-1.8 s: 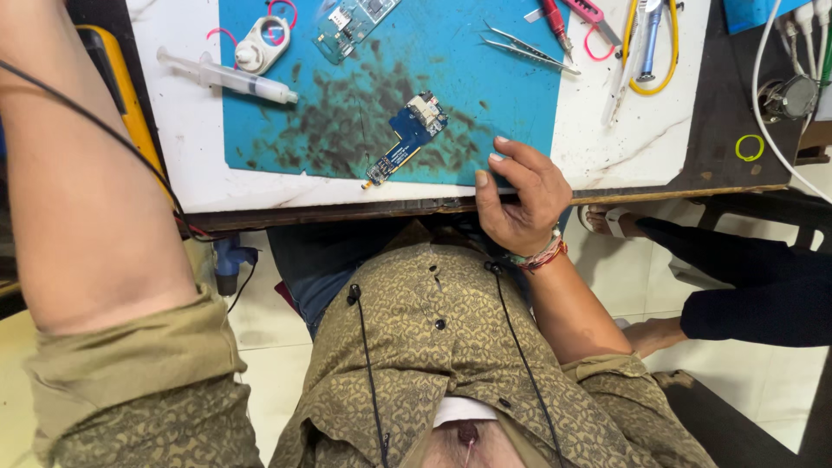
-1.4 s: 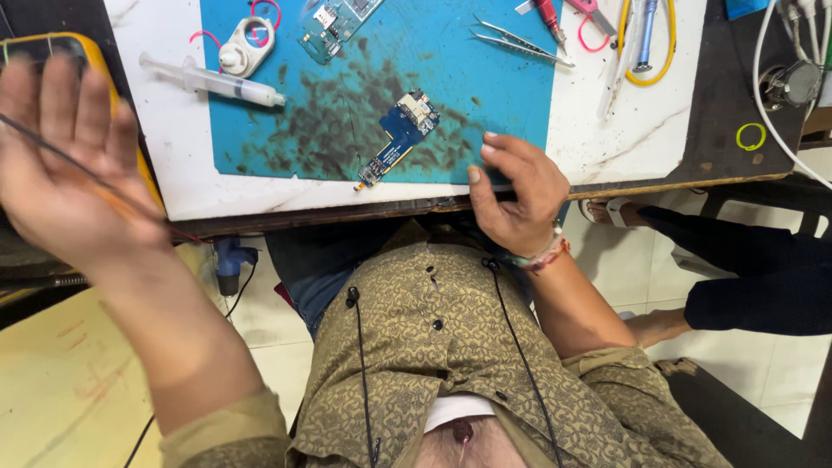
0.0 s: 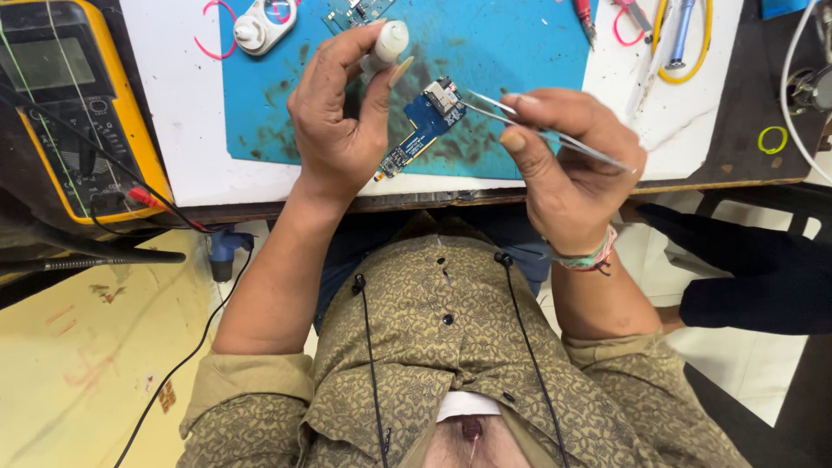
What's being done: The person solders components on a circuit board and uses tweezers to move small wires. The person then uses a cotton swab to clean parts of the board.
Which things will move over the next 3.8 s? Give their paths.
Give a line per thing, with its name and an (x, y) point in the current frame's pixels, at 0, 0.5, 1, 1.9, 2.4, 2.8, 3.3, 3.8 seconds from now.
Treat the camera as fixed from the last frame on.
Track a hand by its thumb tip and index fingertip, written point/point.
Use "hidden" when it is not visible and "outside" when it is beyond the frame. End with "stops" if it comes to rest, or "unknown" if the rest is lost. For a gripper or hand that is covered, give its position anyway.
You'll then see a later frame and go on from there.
clear plastic syringe: (387, 47) (395, 55) (401, 58) (403, 57) (406, 55) (406, 58) (298, 25) (273, 64)
curved metal tweezers: (551, 134) (521, 82) (526, 80) (529, 80) (533, 79) (531, 81) (544, 119) (526, 138)
left hand: (397, 64)/(380, 30) (401, 69)/(385, 34) (405, 71)/(392, 36) (408, 72)/(392, 37) (409, 71)/(393, 36) (408, 74)/(395, 39) (288, 76)/(278, 22) (433, 149)/(424, 122)
right hand: (503, 128)/(520, 104) (466, 77)/(482, 50) (470, 73)/(484, 49) (477, 72)/(488, 49) (480, 69)/(491, 49) (479, 72)/(490, 53) (512, 117)/(520, 98) (505, 129)/(508, 112)

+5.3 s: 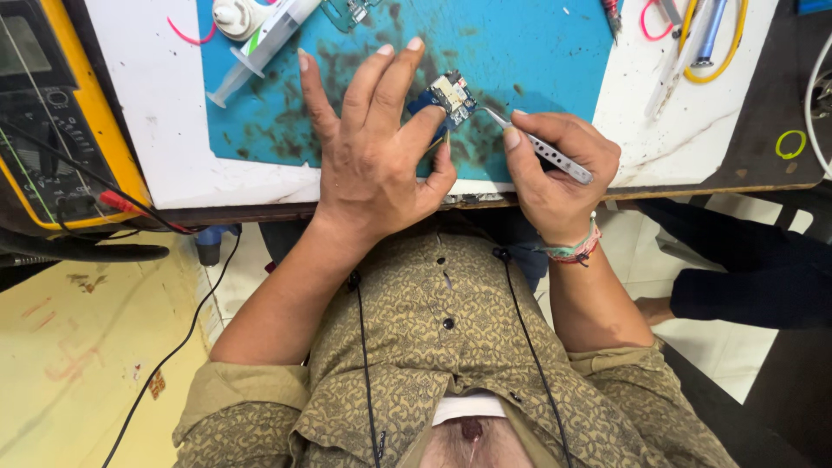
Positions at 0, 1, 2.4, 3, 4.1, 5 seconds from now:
curved metal tweezers: (538, 144) (537, 142) (534, 140) (534, 144) (532, 147) (509, 167)
right hand: (512, 130)/(518, 116) (513, 127)/(521, 112) (511, 126)/(517, 109) (510, 129)/(517, 115) (509, 131)/(515, 119) (496, 150)/(502, 138)

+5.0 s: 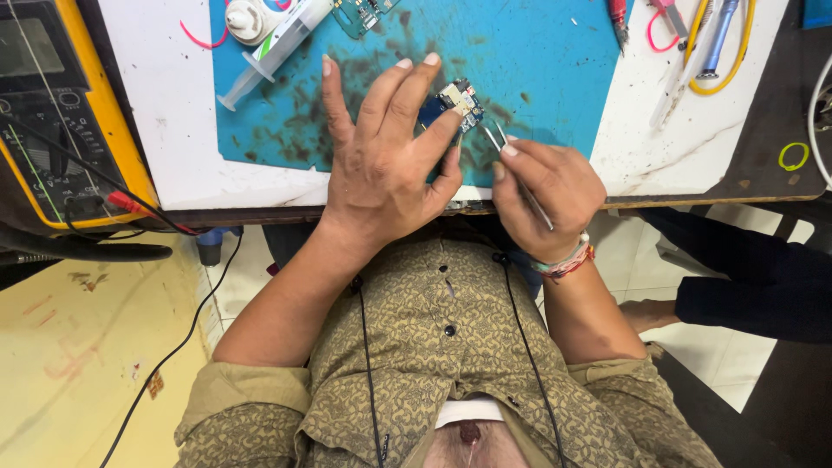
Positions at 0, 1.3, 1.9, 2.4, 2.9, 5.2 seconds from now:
curved metal tweezers: (517, 175) (515, 178) (514, 178) (518, 174) (545, 157) (590, 63)
left hand: (449, 151)/(445, 122) (451, 151)/(447, 124) (447, 152)/(445, 125) (450, 152)/(449, 123) (453, 153)/(452, 88) unknown
right hand: (505, 159)/(511, 147) (501, 164)/(508, 151) (500, 164)/(506, 151) (504, 161)/(511, 148) (530, 141)/(541, 127) (549, 162)/(559, 154)

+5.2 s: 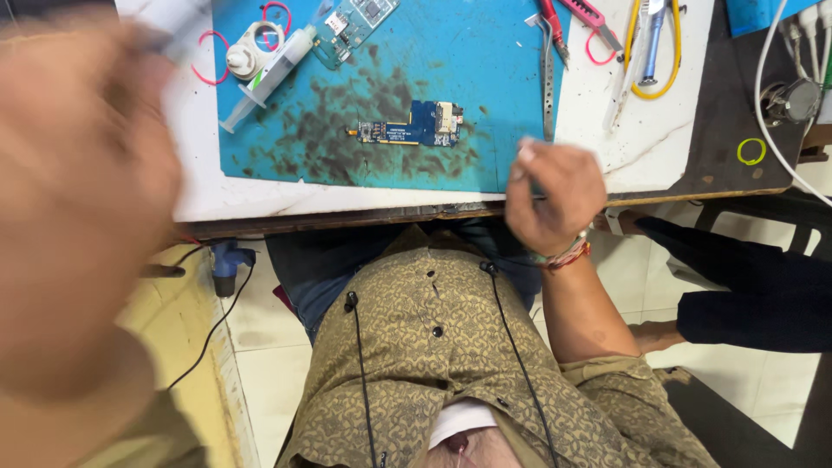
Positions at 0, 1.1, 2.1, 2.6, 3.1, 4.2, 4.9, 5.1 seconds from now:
blue circuit board: (419, 126) (428, 113) (429, 113) (429, 115) (440, 110) stops
dark-handled soldering iron: hidden (522, 210) (526, 220) (521, 223) (558, 223) (530, 217) stops
right hand: (516, 163)/(519, 152) (499, 183)/(513, 172) (496, 181)/(509, 181) (495, 181)/(507, 182) (528, 183)/(545, 177) (494, 174)/(508, 175) stops

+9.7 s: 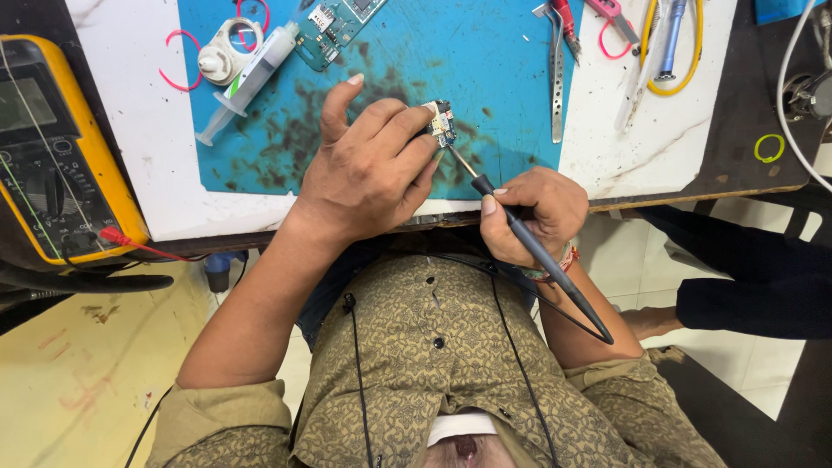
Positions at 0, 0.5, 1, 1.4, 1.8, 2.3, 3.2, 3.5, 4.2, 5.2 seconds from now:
left hand: (429, 158)/(425, 144) (430, 159)/(426, 145) (431, 159)/(425, 144) (430, 158)/(426, 144) (429, 159)/(426, 144) (427, 165)/(427, 117) (436, 172)/(430, 139) stops
right hand: (491, 195)/(508, 198) (491, 195)/(506, 199) (490, 195)/(507, 199) (491, 194)/(506, 198) (492, 194)/(507, 197) (507, 189)/(518, 182) (494, 181)/(504, 183) (486, 174)/(498, 177) (484, 174)/(497, 180) (497, 184)/(506, 186)

